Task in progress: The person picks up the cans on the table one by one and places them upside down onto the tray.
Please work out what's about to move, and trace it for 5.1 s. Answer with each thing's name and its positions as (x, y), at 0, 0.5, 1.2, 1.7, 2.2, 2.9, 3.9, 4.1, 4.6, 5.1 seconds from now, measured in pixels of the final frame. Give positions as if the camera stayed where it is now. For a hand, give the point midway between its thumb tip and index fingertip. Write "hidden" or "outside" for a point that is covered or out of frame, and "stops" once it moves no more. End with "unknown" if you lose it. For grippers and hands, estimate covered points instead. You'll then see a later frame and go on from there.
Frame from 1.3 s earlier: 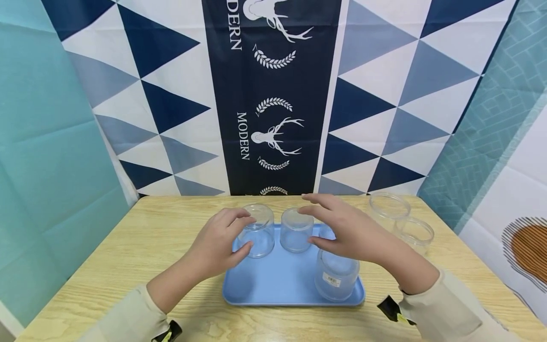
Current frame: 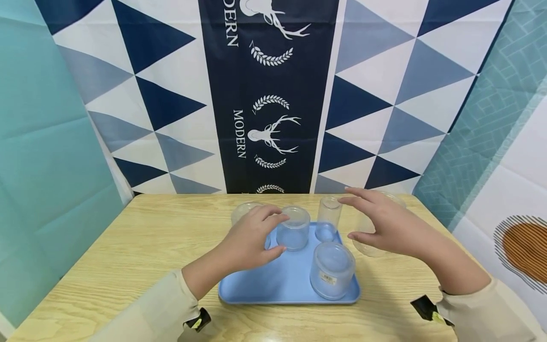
tall clear plastic can: (377, 226) (377, 226) (377, 226) (377, 226) (377, 226) (376, 223) (378, 219) (380, 214) (382, 209) hidden
left hand: (295, 232) (306, 232) (322, 229) (328, 224) (334, 220) (339, 212) (333, 205) (332, 204) (329, 203) (325, 200)
right hand: (354, 219) (365, 213) (379, 210) (384, 207) (382, 208) (379, 211) (389, 205) (393, 203) (399, 198) (386, 191)

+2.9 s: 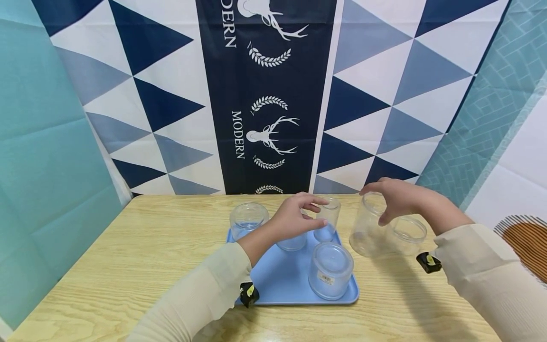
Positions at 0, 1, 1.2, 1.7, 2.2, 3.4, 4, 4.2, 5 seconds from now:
tall clear plastic can: (373, 224) (376, 220) (378, 215) (380, 210) (366, 199) (322, 205) (308, 207) (304, 212) (273, 222)
left hand: (337, 213) (331, 206) (330, 204) (327, 204) (323, 201) (301, 202) (291, 205) (287, 210) (255, 215)
right hand: (378, 211) (388, 205) (391, 203) (397, 198) (384, 191) (356, 199) (369, 205) (367, 215) (363, 248)

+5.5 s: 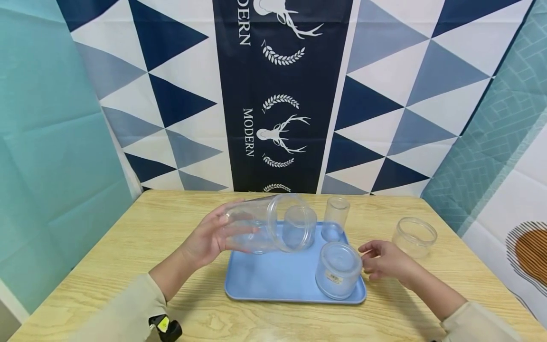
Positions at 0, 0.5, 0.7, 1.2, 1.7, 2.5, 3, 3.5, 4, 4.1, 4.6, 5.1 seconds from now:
tall clear plastic can: (269, 224) (257, 226) (254, 227) (252, 229) (257, 237) (266, 252) (255, 255) (247, 255) stops
left hand: (247, 209) (238, 208) (236, 208) (236, 205) (246, 212) (270, 226) (271, 234) (269, 238) (272, 239) (273, 239) (274, 238) (283, 233)

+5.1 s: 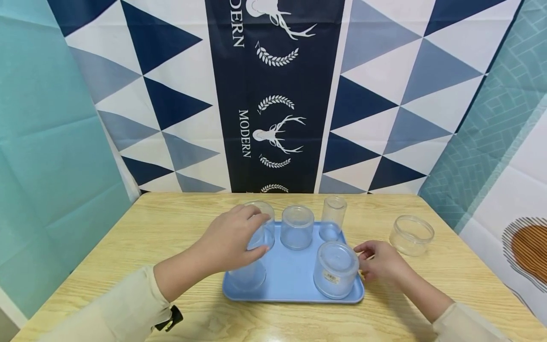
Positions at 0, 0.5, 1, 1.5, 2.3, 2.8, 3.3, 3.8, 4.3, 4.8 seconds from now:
left hand: (278, 234) (292, 244) (314, 255) (337, 264) (372, 283) (387, 276) (393, 270) (397, 268) (398, 258) (399, 255)
right hand: (366, 260) (373, 251) (387, 246) (404, 247) (417, 244) (418, 237) (418, 230) (418, 231) (415, 231) (409, 230)

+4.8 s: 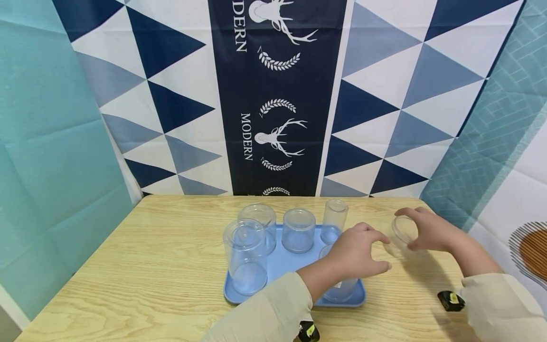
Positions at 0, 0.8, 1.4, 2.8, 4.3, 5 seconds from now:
short clear plastic can: (406, 236) (398, 231) (387, 225) (345, 223) (324, 224) (316, 228)
left hand: (400, 256) (386, 240) (366, 215) (340, 206) (327, 205) (326, 211)
right hand: (410, 232) (405, 228) (394, 223) (381, 229) (367, 260) (362, 264)

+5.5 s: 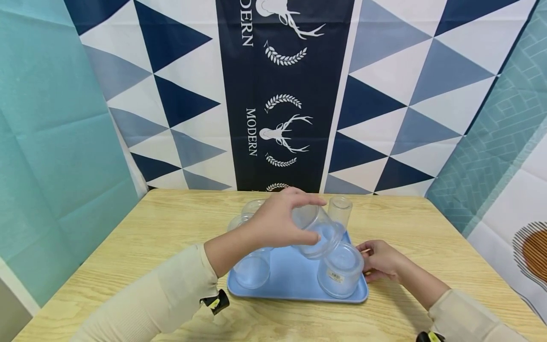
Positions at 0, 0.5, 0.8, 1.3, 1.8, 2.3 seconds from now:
short clear plastic can: (316, 231) (303, 237) (299, 244) (299, 256) (295, 263) (296, 269)
left hand: (331, 220) (326, 235) (324, 244) (323, 254) (318, 263) (318, 270)

